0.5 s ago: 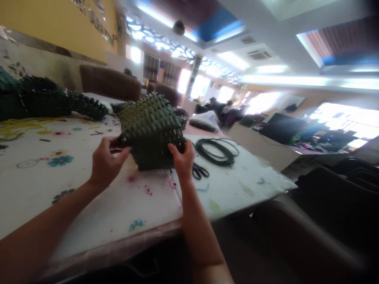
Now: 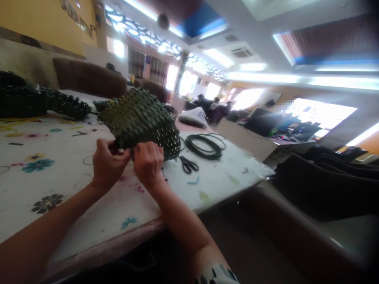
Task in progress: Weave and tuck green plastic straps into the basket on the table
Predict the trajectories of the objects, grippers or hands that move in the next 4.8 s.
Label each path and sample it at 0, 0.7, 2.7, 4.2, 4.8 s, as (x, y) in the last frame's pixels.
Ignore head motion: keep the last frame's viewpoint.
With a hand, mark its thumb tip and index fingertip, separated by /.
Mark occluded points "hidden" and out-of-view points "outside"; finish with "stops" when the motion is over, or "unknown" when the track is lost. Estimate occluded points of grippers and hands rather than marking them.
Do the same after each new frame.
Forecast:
large green woven basket: (140, 125) (138, 123) (130, 134) (131, 136) (138, 133)
left hand: (129, 150)/(115, 146) (132, 148)/(114, 145) (110, 146)/(99, 135) (106, 146)/(95, 148) (103, 146)/(100, 143)
right hand: (137, 146)/(138, 149) (139, 147)/(139, 148) (142, 147)/(146, 152) (139, 155)/(156, 163) (156, 142)/(157, 143)

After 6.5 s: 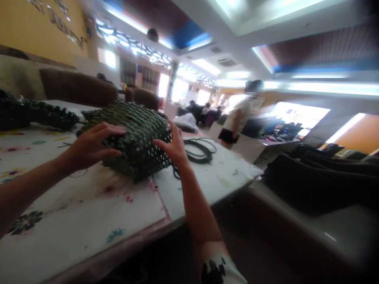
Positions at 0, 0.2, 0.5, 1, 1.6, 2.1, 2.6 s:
large green woven basket: (131, 139) (128, 138) (123, 137) (117, 137) (111, 137) (114, 137) (111, 139)
left hand: (122, 152)/(124, 133) (120, 152)/(121, 133) (119, 156)/(120, 136) (114, 161)/(115, 141) (111, 166)/(106, 141) (99, 169)/(95, 148) (96, 174)/(88, 158)
right hand: (152, 140)/(166, 121) (141, 147)/(159, 120) (136, 151)/(155, 124) (132, 155)/(149, 127) (132, 159)/(144, 129) (146, 148)/(158, 128) (147, 145)/(151, 147)

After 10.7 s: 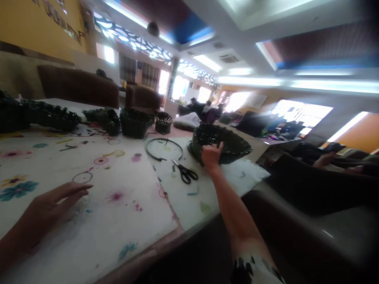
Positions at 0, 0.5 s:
large green woven basket: (220, 144) (136, 138)
right hand: (202, 150)/(203, 150) (127, 177)/(126, 164)

